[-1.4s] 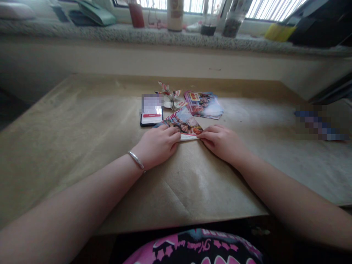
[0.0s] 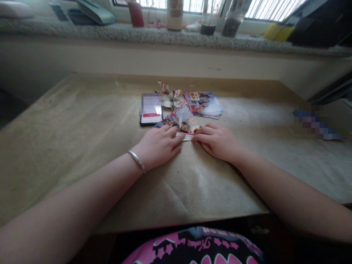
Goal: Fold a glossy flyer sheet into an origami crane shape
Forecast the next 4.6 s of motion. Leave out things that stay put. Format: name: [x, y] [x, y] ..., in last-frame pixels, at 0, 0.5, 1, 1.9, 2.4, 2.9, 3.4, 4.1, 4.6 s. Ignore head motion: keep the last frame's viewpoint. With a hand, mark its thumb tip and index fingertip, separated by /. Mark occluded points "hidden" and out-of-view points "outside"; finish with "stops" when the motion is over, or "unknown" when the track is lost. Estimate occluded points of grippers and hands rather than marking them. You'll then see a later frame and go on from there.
left hand: [181, 147]/[184, 137] [181, 148]/[184, 137] [181, 148]/[184, 137] [181, 147]/[184, 137] [182, 148]/[184, 136] [181, 151]/[190, 140] [180, 150]/[189, 141] [172, 148]/[180, 144] [167, 146]/[177, 145]
right hand: [199, 140]/[192, 141] [206, 139]/[199, 140] [212, 138]/[205, 140] [210, 137]/[202, 138] [201, 142]/[191, 142] stops

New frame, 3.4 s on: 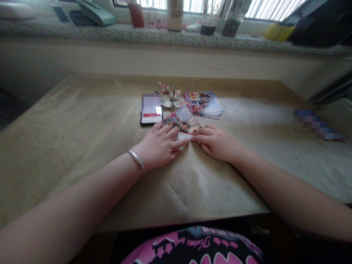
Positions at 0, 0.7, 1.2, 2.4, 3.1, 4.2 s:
left hand: [181, 149]/[189, 140] [173, 148]/[181, 144] [167, 146]/[177, 145] [153, 144]/[166, 149] [165, 152]/[177, 146] [163, 144]/[165, 147]
right hand: [201, 143]/[191, 142] [201, 143]/[191, 143] [201, 143]/[191, 143] [201, 143]/[192, 143] [194, 145]/[183, 143] [216, 135]/[209, 141]

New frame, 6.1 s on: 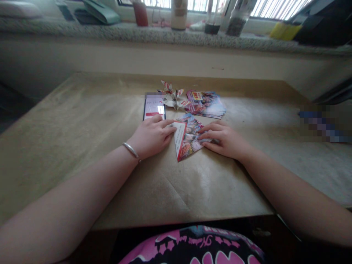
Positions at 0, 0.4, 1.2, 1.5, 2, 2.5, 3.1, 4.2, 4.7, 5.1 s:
partly folded glossy flyer sheet: [190, 136] [191, 136] [193, 132] [193, 132] [199, 132] [204, 135] [205, 132] stops
left hand: [173, 134]/[175, 131] [181, 145]/[187, 137] [181, 145]/[183, 140] [180, 144]/[179, 143] [180, 144]/[188, 143] [180, 145]/[189, 144] [179, 147]/[190, 138] [182, 154]/[191, 142] [180, 154]/[189, 144] [179, 152]/[189, 144]
right hand: [203, 144]/[199, 141] [202, 146]/[196, 137] [205, 146]/[197, 138] [204, 149]/[197, 142] [210, 145]/[211, 147] [211, 135]/[212, 137] [211, 129]/[213, 131] [195, 139]/[196, 140] [193, 137]/[196, 138] [193, 137]/[196, 138]

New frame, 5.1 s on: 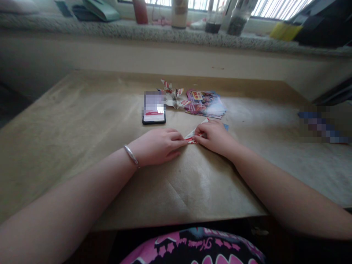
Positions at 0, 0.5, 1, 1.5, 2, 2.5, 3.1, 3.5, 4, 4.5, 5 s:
left hand: [180, 153]/[190, 144] [180, 152]/[187, 145] [181, 150]/[185, 145] [180, 148]/[185, 146] [180, 148]/[184, 146] [181, 147]/[184, 146] [177, 146]/[184, 147] [174, 146]/[181, 148] [173, 143]/[180, 144] [177, 146]/[184, 143] [174, 145]/[183, 143]

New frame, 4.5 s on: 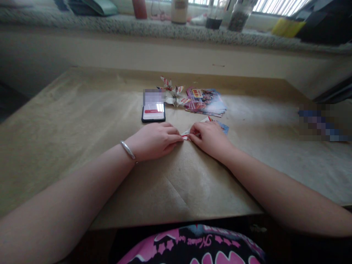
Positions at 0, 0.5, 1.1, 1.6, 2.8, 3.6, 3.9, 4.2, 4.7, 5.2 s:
left hand: [177, 143]/[184, 141] [174, 143]/[183, 141] [174, 144]/[184, 140] [173, 143]/[180, 142] [170, 142]/[182, 143] [169, 142]/[179, 143] stops
right hand: [189, 135]/[192, 136] [190, 135]/[192, 135] [190, 138]/[186, 141] [190, 140]/[183, 142] [195, 140]/[187, 140] [205, 139]/[197, 139] [212, 138]/[202, 139] [217, 138]/[206, 139] [226, 138]/[211, 138] [231, 137]/[216, 139]

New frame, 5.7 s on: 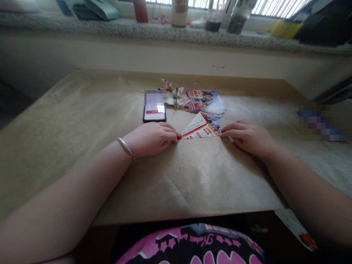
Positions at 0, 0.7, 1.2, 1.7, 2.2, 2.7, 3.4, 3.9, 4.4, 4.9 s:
partly folded glossy flyer sheet: [200, 128] [200, 126] [199, 126] [200, 126] [201, 127] [200, 127] [196, 130] [192, 132] [193, 132] [196, 135]
left hand: [168, 140]/[177, 144] [173, 142]/[180, 140] [181, 144]/[185, 140] [174, 141]/[179, 143] [170, 141]/[177, 145] [169, 142]/[173, 145] [180, 142]/[180, 144] [178, 140]/[187, 137] stops
right hand: [233, 135]/[220, 138] [223, 134]/[218, 135] [197, 142]/[187, 140] [206, 141]/[194, 140] [218, 138]/[208, 140] [230, 134]/[220, 139] [209, 135]/[207, 127] [209, 133]/[201, 128] [216, 127]/[213, 135] [206, 142]/[204, 136]

